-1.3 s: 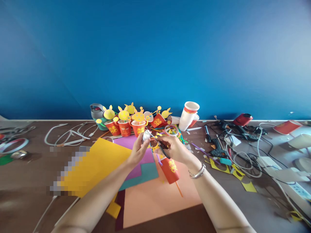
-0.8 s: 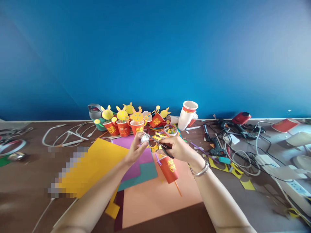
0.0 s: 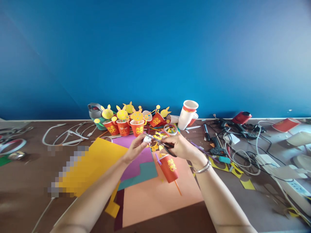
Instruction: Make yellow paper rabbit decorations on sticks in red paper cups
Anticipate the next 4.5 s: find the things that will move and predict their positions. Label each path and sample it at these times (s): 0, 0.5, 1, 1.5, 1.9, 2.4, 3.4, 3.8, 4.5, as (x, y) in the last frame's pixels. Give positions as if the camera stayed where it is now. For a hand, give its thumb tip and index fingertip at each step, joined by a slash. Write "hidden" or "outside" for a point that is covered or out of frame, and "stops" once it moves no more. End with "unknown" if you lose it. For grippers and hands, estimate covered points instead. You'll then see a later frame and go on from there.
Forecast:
white glue stick: (147, 140) (146, 143) (143, 144) (143, 145) (143, 146) (142, 147) (139, 153) (141, 140) (148, 141)
dark-handled scissors: (164, 144) (162, 145) (163, 145) (161, 145) (162, 147) (160, 149) (160, 153) (182, 136) (166, 142)
left hand: (148, 143)/(150, 142) (144, 141)/(152, 144) (142, 138)/(145, 141) (142, 137)/(146, 144) (143, 137)/(146, 148) (145, 143)/(145, 151) (143, 149)/(140, 158) (142, 136)/(145, 144) (158, 146)/(151, 142)
right hand: (160, 150)/(161, 149) (159, 150)/(155, 143) (159, 153)/(159, 147) (157, 152)/(156, 147) (159, 155)/(157, 148) (156, 155)/(155, 149) (157, 159)/(156, 157) (184, 142)/(179, 136) (173, 147)/(166, 139)

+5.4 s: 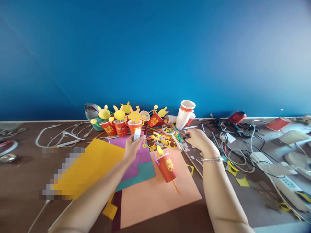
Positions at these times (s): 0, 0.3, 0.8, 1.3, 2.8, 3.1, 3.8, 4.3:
white glue stick: (137, 135) (139, 136) (142, 138) (143, 139) (149, 140) (154, 142) (163, 135) (165, 136)
dark-handled scissors: (184, 135) (188, 141) (190, 143) (194, 145) stops
red paper cup with yellow rabbit on an orange straw: (167, 168) (167, 168) (167, 168) (167, 168) (167, 168) (167, 168) (163, 167) (159, 173)
left hand: (145, 136)/(143, 138) (147, 137)/(145, 139) (152, 141)/(149, 142) (152, 141)/(151, 142) (156, 145)/(154, 142) (158, 148)/(159, 144) (159, 150)/(155, 146) (160, 153)/(157, 149)
right hand: (187, 138)/(185, 137) (188, 141)/(189, 141) (170, 138)/(169, 133) (161, 142)/(158, 142) (238, 138)/(228, 140) (152, 146)/(152, 145) (163, 135)/(164, 138) (165, 141)/(165, 139)

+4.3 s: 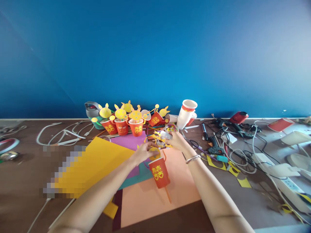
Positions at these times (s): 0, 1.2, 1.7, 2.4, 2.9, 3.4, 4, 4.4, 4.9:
white glue stick: (166, 135) (163, 134) (155, 139) (156, 140) (156, 136) (160, 133) hidden hidden hidden
left hand: (161, 152)/(158, 148) (154, 142)/(153, 141) (147, 136)/(146, 139) (151, 141)/(151, 143) (144, 134)/(143, 137) (148, 137)/(148, 139) (154, 141)/(152, 143) (156, 148)/(153, 148) (155, 150)/(153, 150)
right hand: (165, 141)/(166, 138) (157, 142)/(158, 139) (155, 140)/(157, 141) (154, 139)/(156, 143) (157, 135)/(160, 142) (160, 133)/(162, 140) (166, 144)/(164, 144) (158, 144)/(157, 143) (156, 146)/(157, 144)

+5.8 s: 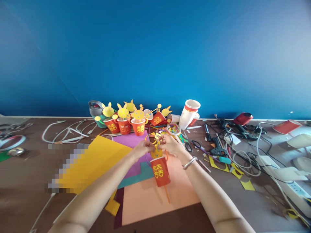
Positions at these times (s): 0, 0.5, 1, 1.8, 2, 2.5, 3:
red paper cup with yellow rabbit on an orange straw: (160, 171) (161, 171) (161, 174) (157, 177) (155, 182) (157, 179) (156, 177)
left hand: (157, 149)/(154, 150) (157, 149)/(155, 150) (162, 150)/(160, 151) (160, 154)/(152, 155) (160, 157)/(153, 158) (160, 154)/(153, 156) (159, 152)/(154, 155)
right hand: (158, 147)/(159, 141) (158, 143)/(158, 142) (159, 137)/(161, 141) (171, 135)/(169, 139) (167, 145)/(164, 147) (163, 154)/(161, 155) (163, 151)/(161, 153)

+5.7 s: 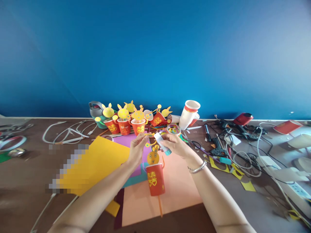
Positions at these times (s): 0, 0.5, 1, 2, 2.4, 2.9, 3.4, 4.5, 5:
white glue stick: hidden (160, 145) (159, 144) (158, 140) (158, 141) (158, 143) (159, 140) (167, 138) (173, 146)

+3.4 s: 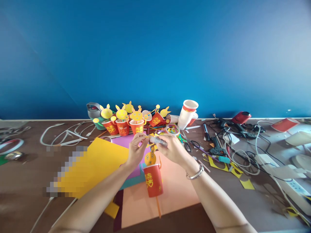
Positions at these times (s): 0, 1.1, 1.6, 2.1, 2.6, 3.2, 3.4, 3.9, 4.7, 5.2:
white glue stick: (157, 140) (165, 138) (172, 146) (173, 144) hidden hidden hidden hidden hidden hidden
red paper cup with yellow rabbit on an orange straw: (153, 180) (153, 180) (153, 180) (153, 180) (153, 180) (160, 177) (162, 177) (163, 177) (163, 176) (164, 174)
small yellow paper rabbit ear: (148, 137) (149, 137) (149, 138) (150, 139) (155, 137) (158, 141) (157, 142) (156, 144) stops
left hand: (149, 138)/(151, 141) (150, 137)/(152, 139) (151, 138)/(152, 139) (153, 140)/(154, 143) (156, 146)/(156, 144) (159, 155)/(157, 141) (159, 155)/(157, 142) (161, 155)/(156, 148) (161, 153)/(155, 152) (161, 151)/(155, 152)
right hand: (159, 143)/(157, 145) (164, 140)/(164, 137) (175, 149)/(171, 144) (170, 144)/(168, 138) (159, 141)/(157, 142) (160, 138)/(159, 139) (159, 141)/(157, 142) (158, 144)/(155, 144) (157, 143)/(156, 145) (167, 149)/(159, 138)

